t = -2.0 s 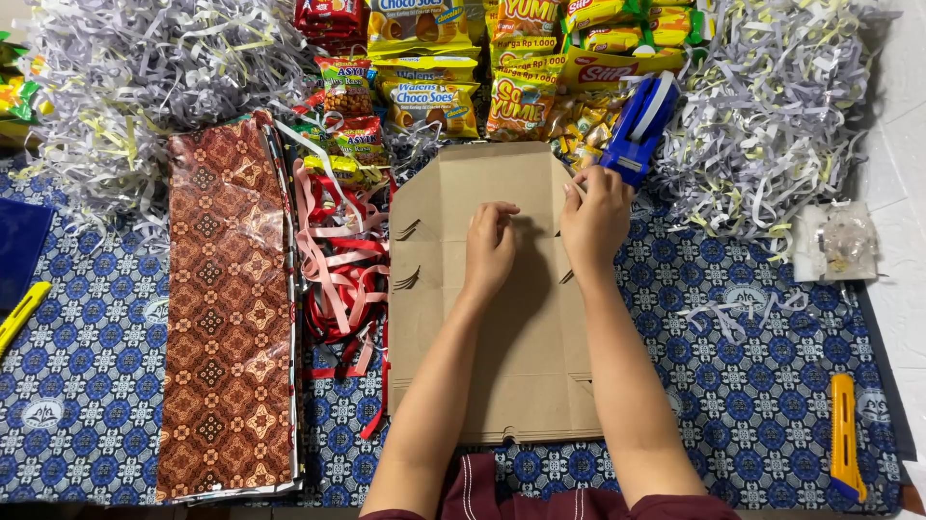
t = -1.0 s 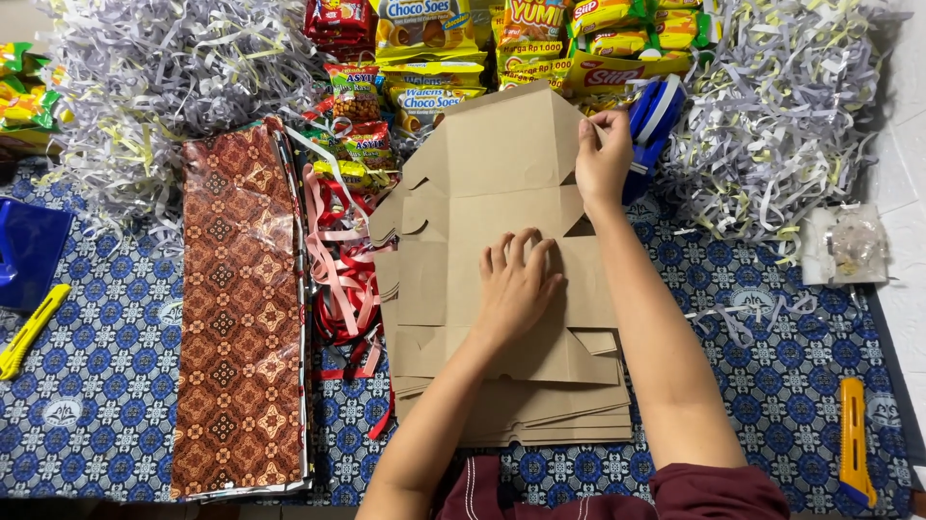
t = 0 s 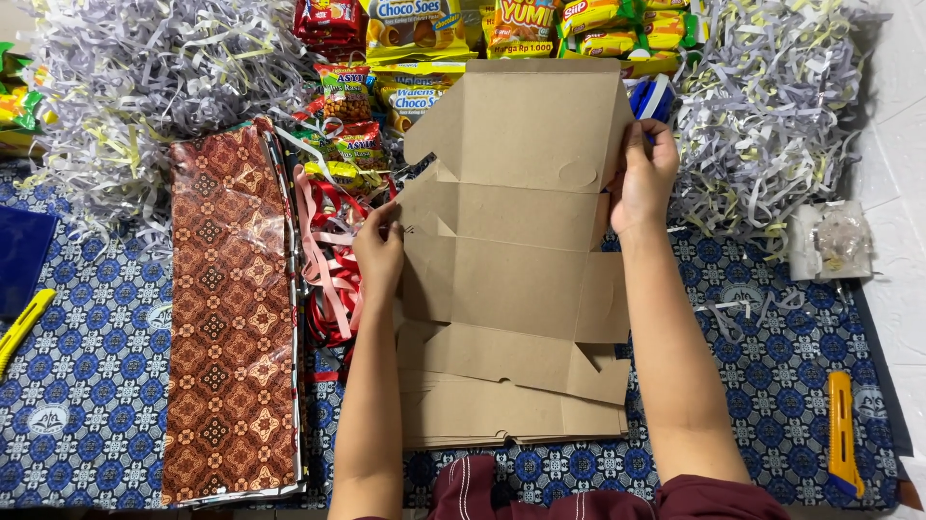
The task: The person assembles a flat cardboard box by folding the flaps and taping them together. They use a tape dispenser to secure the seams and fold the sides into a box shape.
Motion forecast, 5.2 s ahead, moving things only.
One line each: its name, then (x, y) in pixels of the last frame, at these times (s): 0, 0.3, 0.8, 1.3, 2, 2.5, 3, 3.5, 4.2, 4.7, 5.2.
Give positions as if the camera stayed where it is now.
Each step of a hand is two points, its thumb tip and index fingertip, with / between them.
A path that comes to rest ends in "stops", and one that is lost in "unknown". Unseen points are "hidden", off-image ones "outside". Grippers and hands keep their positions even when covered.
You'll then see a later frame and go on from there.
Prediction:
brown cardboard box blank with red printed outside: (514, 244) (501, 222) (479, 193) (484, 189) (488, 181) stops
left hand: (395, 226)/(395, 202) (377, 197)/(411, 200) (400, 227)/(412, 190) (411, 220)/(414, 188) (506, 267)/(491, 232) (552, 302)/(534, 251) (552, 302)/(534, 251) (552, 303)/(536, 250) (548, 301)/(536, 254) (532, 291)/(555, 252) (536, 290)/(555, 252)
right hand: (638, 122)/(636, 129) (629, 103)/(629, 109) (560, 125)/(571, 87) (562, 226)/(591, 180) (568, 197)/(572, 180) (575, 240)/(595, 221) (567, 297)/(596, 260) (580, 282)/(599, 259) (552, 295)/(560, 270) (558, 304)/(571, 269) (542, 320)/(547, 279)

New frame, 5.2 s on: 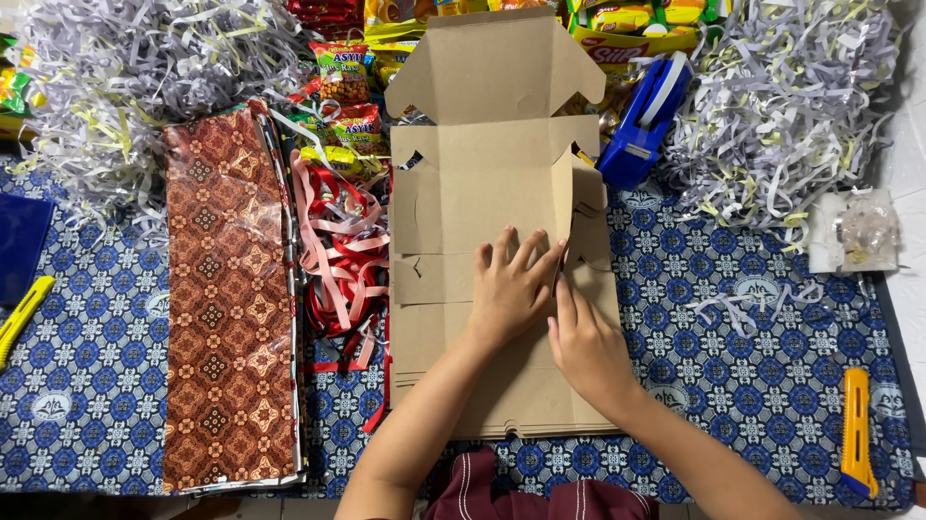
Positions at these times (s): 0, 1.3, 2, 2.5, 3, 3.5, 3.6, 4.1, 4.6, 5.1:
left hand: (542, 283)/(563, 244) (513, 257)/(522, 244) (526, 277)/(524, 253) (525, 278)/(525, 266) (533, 273)/(529, 264) (535, 268)/(539, 258) (535, 269)/(541, 258) (522, 273)/(546, 253) (527, 271)/(546, 252) (530, 270)/(540, 249)
right hand: (548, 316)/(554, 273) (538, 275)/(535, 262) (543, 264)/(544, 257) (541, 268)/(552, 253) (544, 267)/(552, 258) (543, 271)/(550, 276) (543, 271)/(553, 276) (549, 276)/(551, 276) (554, 265)/(556, 254) (569, 266)/(555, 258)

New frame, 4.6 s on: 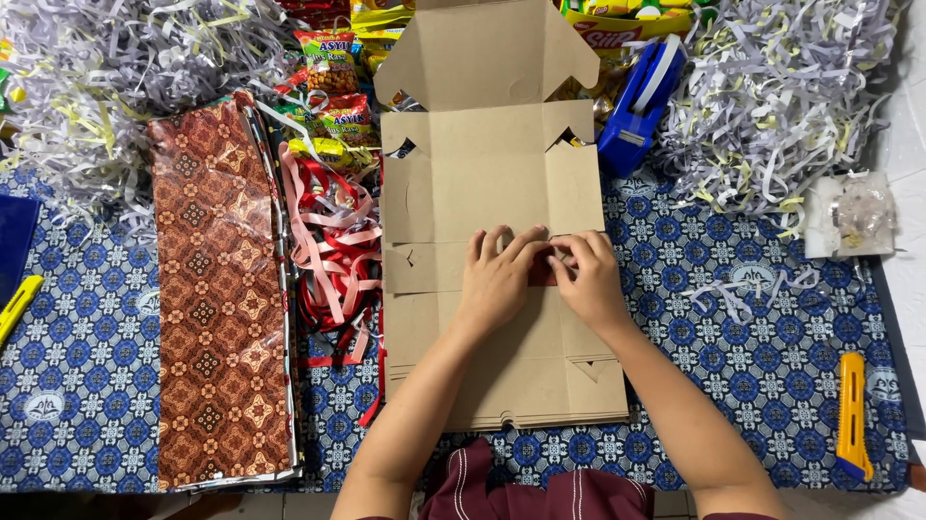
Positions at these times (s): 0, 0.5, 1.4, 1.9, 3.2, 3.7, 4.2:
left hand: (525, 264)/(543, 245) (527, 263)/(538, 242) (535, 270)/(540, 244) (537, 269)/(541, 243) (438, 276)/(402, 247) (418, 270)/(390, 252) (447, 271)/(446, 259)
right hand: (552, 258)/(554, 247) (567, 259)/(553, 251) (555, 261)/(558, 271) (561, 263)/(564, 280) (550, 268)/(538, 258) stops

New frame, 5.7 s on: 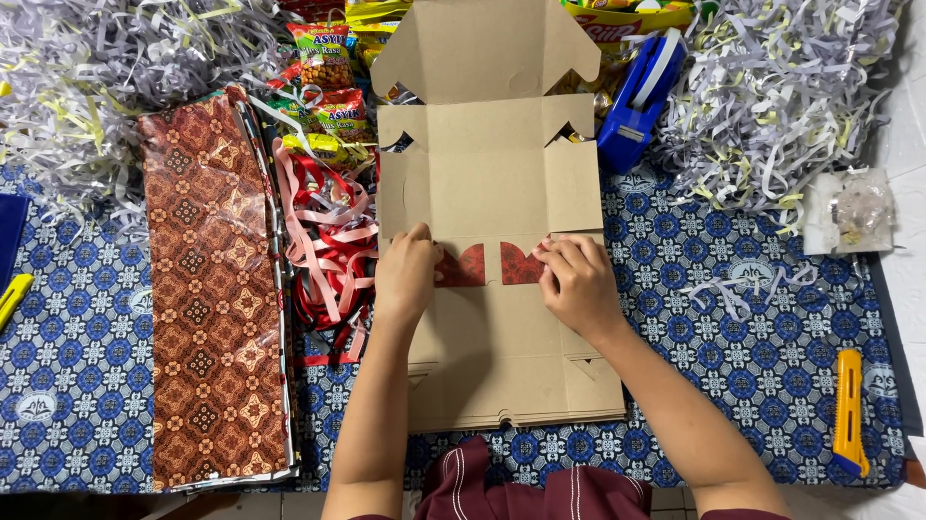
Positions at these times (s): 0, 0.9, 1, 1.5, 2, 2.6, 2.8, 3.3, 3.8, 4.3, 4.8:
left hand: (440, 268)/(433, 263) (430, 251)/(427, 245) (430, 252)/(426, 247) (429, 258)/(427, 248) (431, 269)/(433, 258) (437, 278)/(433, 258) (435, 283)/(432, 258) (437, 295)/(434, 260) (441, 309)/(450, 261) (450, 283)/(446, 234) (435, 216)/(426, 217)
right hand: (547, 264)/(539, 257) (545, 266)/(535, 259) (546, 266)/(536, 258) (546, 266)/(537, 258) (547, 265)/(537, 257) (545, 265)/(536, 259) (545, 265)/(537, 259) (546, 266)/(539, 260) (533, 289)/(536, 258) (535, 268)/(538, 254) (536, 208)/(550, 201)

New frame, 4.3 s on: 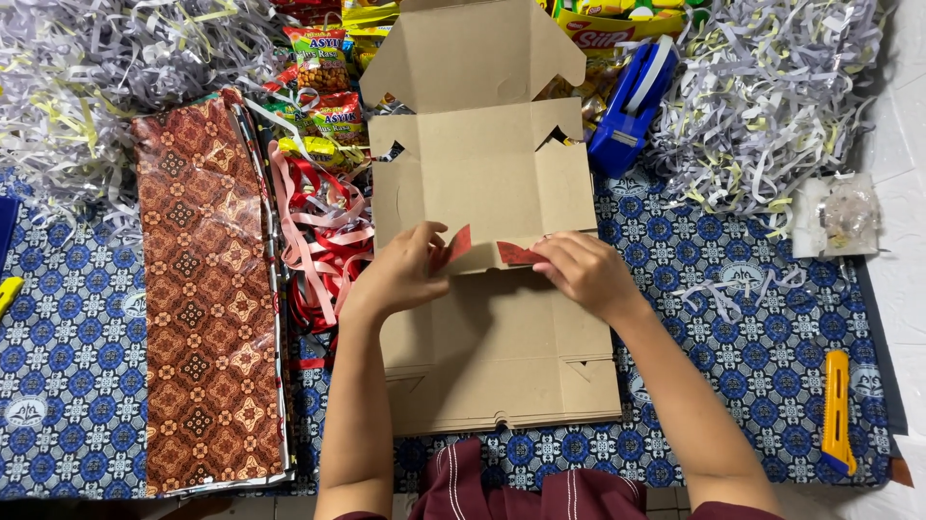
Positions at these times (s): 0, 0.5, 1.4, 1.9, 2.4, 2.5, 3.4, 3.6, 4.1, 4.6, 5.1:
left hand: (448, 284)/(443, 234) (433, 217)/(424, 218) (462, 229)/(463, 219) (477, 239)/(482, 224) (475, 248)/(488, 226) (483, 252)/(498, 237) (478, 244)/(480, 235) (476, 248)/(479, 236) (490, 246)/(475, 230) (475, 247)/(474, 229) (493, 257)/(476, 225)
right hand: (532, 268)/(534, 254) (533, 209)/(546, 202) (532, 224)/(521, 217) (515, 242)/(500, 233) (515, 240)/(508, 232) (517, 241)/(513, 230) (511, 244)/(500, 240) (511, 240)/(507, 227) (512, 238)/(512, 209) (504, 236)/(511, 223) (502, 238)/(507, 227)

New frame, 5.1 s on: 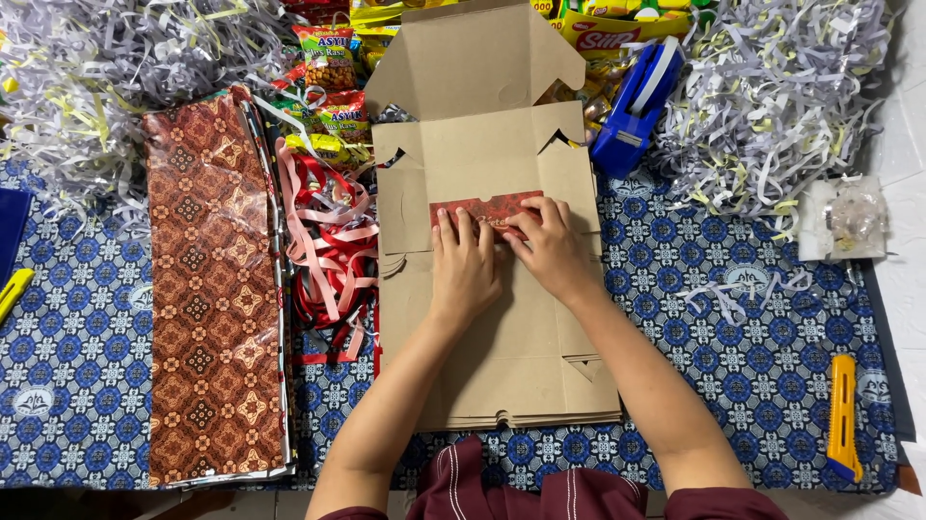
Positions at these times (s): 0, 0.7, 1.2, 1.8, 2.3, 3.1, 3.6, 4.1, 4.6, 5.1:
left hand: (499, 255)/(482, 223) (503, 258)/(494, 221) (492, 251)/(498, 239) (493, 265)/(518, 239) (504, 266)/(515, 226) (466, 232)/(470, 219) (486, 263)/(510, 218) (512, 266)/(519, 230) (519, 260)/(520, 239) (521, 261)/(521, 223)
right hand: (508, 236)/(514, 225) (507, 236)/(511, 226) (509, 234)/(512, 228) (525, 240)/(510, 222) (527, 235)/(515, 204) (576, 252)/(530, 255) (570, 219)/(592, 187) (570, 215)/(583, 184) (527, 226)/(529, 192) (536, 228)/(531, 198)

